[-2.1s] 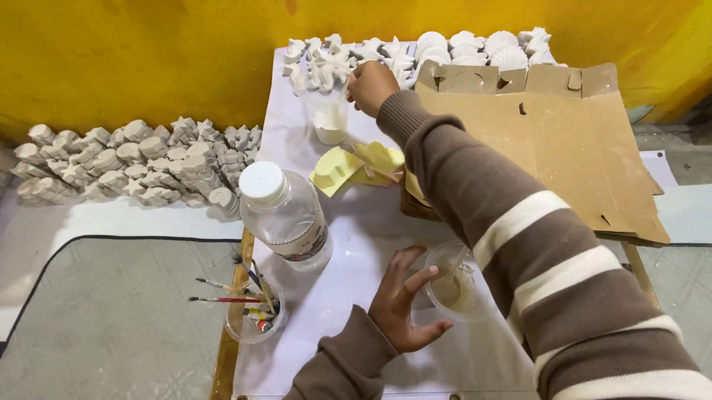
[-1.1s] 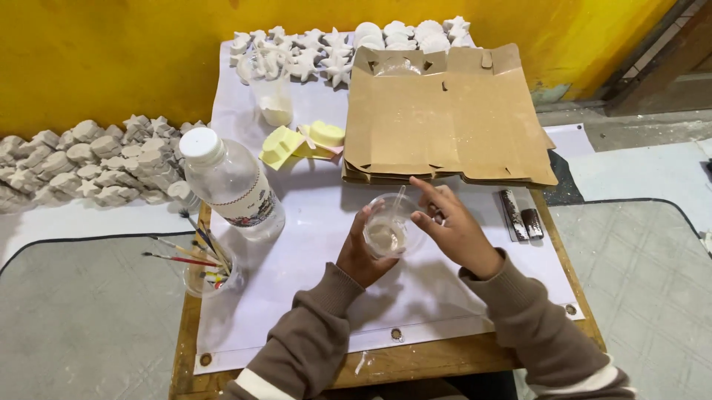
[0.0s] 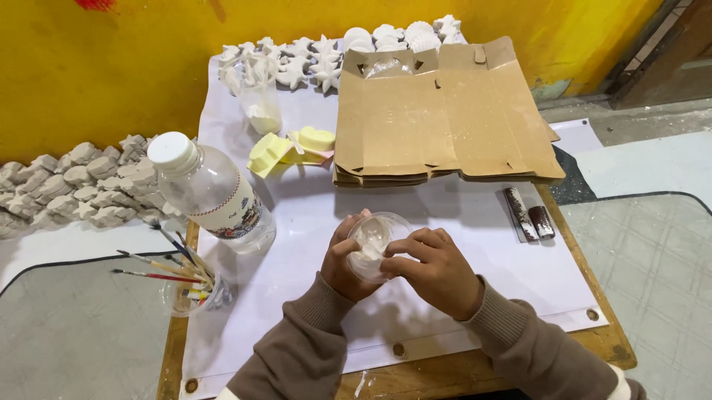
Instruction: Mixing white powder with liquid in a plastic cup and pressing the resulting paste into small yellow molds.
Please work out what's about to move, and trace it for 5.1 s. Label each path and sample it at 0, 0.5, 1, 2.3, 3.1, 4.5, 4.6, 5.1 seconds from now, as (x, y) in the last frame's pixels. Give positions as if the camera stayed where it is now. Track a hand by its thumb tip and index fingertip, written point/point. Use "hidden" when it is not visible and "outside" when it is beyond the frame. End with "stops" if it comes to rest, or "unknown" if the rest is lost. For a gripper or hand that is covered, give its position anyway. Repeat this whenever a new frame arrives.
small clear plastic stirring spoon: (375, 253) (379, 250) (378, 247) (378, 247) (378, 245) (383, 254) (382, 254) (389, 247)
left hand: (400, 256)/(361, 248) (404, 263)/(367, 252) (405, 265)/(369, 253) (403, 262)/(368, 251) (402, 260)/(368, 251) (404, 263)/(376, 246) stops
right hand: (382, 268)/(381, 263) (391, 258)/(387, 260) (390, 255)/(387, 251) (392, 253)/(387, 251) (395, 250)/(384, 248) (392, 256)/(382, 255) (391, 258)/(381, 256) (406, 248)/(398, 250)

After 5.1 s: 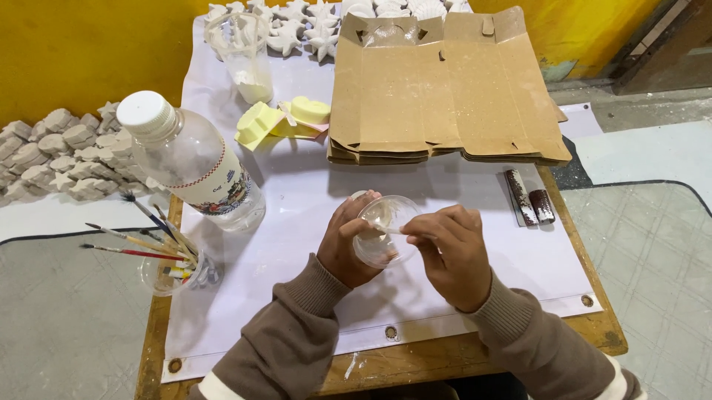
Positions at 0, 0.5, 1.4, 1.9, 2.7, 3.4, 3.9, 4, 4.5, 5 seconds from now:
right hand: (407, 231)/(398, 233) (396, 230)/(384, 233) (398, 229)/(398, 230) (398, 226)/(392, 228) (391, 234)/(388, 232) (394, 240)/(386, 239) (390, 233)/(385, 230) (390, 237)/(383, 233) (401, 231)/(384, 234) (398, 231)/(384, 230)

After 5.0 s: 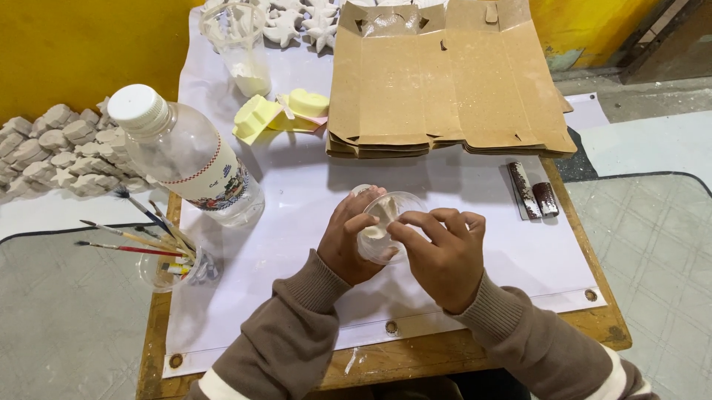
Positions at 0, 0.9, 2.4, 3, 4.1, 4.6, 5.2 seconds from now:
clear plastic mixing cup: (390, 226) (390, 223) (388, 220) (388, 221) (387, 219) (376, 216) (341, 217)
small clear plastic stirring spoon: (386, 219) (385, 223) (377, 230) (379, 228) (378, 219) (371, 221) (325, 238)
left hand: (406, 248)/(377, 222) (403, 241)/(374, 219) (398, 233)/(370, 218) (399, 236)/(371, 219) (399, 238)/(369, 219) (393, 235)/(358, 214) (371, 243)/(316, 222)
right hand: (398, 226)/(383, 225) (397, 230)/(390, 231) (390, 230)/(380, 231) (392, 229)/(384, 231) (394, 223)/(379, 227) (386, 244)/(384, 214) (344, 134)/(341, 135)

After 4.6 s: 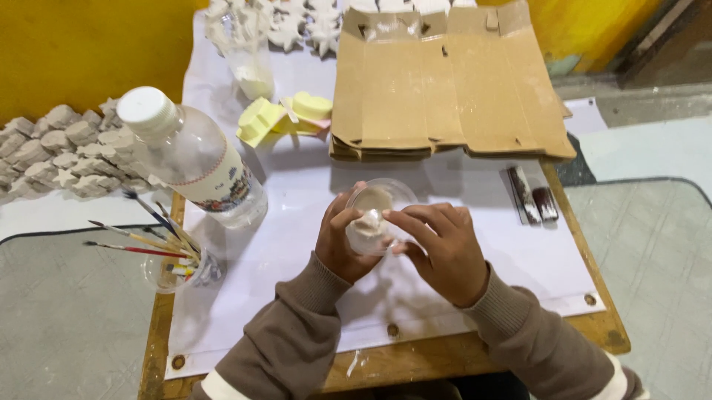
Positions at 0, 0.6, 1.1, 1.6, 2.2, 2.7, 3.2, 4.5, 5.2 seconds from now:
clear plastic mixing cup: (379, 216) (345, 217) (346, 219) (348, 221) (350, 220) (355, 218) (333, 200) (310, 196) (327, 195)
small clear plastic stirring spoon: (377, 220) (317, 167) stops
yellow mold with figure-shaped cavity: hidden hidden hidden hidden (286, 105) (283, 118) (271, 127) (330, 47) (382, 243)
round yellow mold with pink edge: (310, 108) (310, 108) (295, 107) (298, 105) (299, 91) stops
left hand: (396, 235)/(362, 214) (375, 243)/(321, 221) (372, 251)/(319, 220) (372, 250)/(324, 220) (373, 250)/(327, 222) (377, 247)/(332, 220) (359, 211)/(314, 214) (343, 208)/(292, 214) (355, 209)/(307, 215)
right hand: (390, 244)/(388, 214) (348, 135)/(345, 136) (310, 134)/(313, 130) (313, 112)/(318, 117) (314, 93)/(314, 91) (312, 109)/(309, 100) (295, 135)/(281, 126) (365, 55)/(376, 45) (402, 231)/(407, 227)

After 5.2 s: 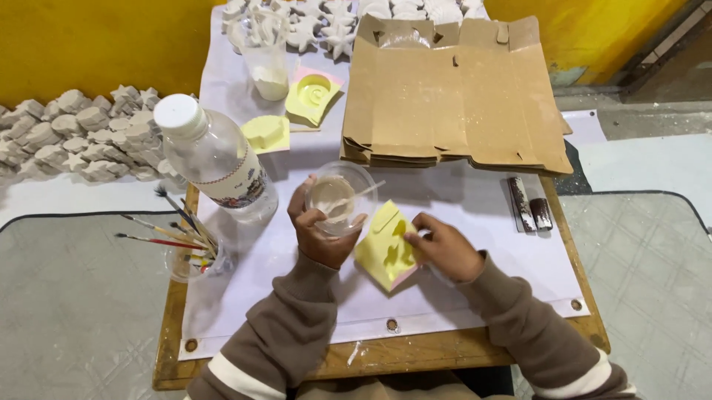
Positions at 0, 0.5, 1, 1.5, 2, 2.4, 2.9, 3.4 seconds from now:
clear plastic mixing cup: (339, 199) (320, 191) (320, 190) (328, 191) (343, 193) (370, 213) stops
small clear plastic stirring spoon: (356, 194) (356, 194) (356, 194) (356, 194) (356, 194) (356, 194) (394, 230) (395, 224)
yellow mold with figure-shaped cavity: (388, 246) (405, 221) (406, 209) (388, 236) (383, 241) stops
left hand: (365, 213)/(320, 217) (349, 200)/(303, 209) (348, 197)/(305, 208) (355, 200)/(312, 208) (368, 210)/(326, 210) (391, 229)/(359, 229) (396, 238)/(367, 244) (390, 232)/(377, 235)
right hand: (407, 234)/(411, 230) (418, 222)/(421, 231) (427, 213)/(433, 216) (410, 226)/(413, 227) (417, 219)/(412, 214) (413, 232)/(427, 193) (405, 246)/(401, 236) (414, 227)/(401, 223)

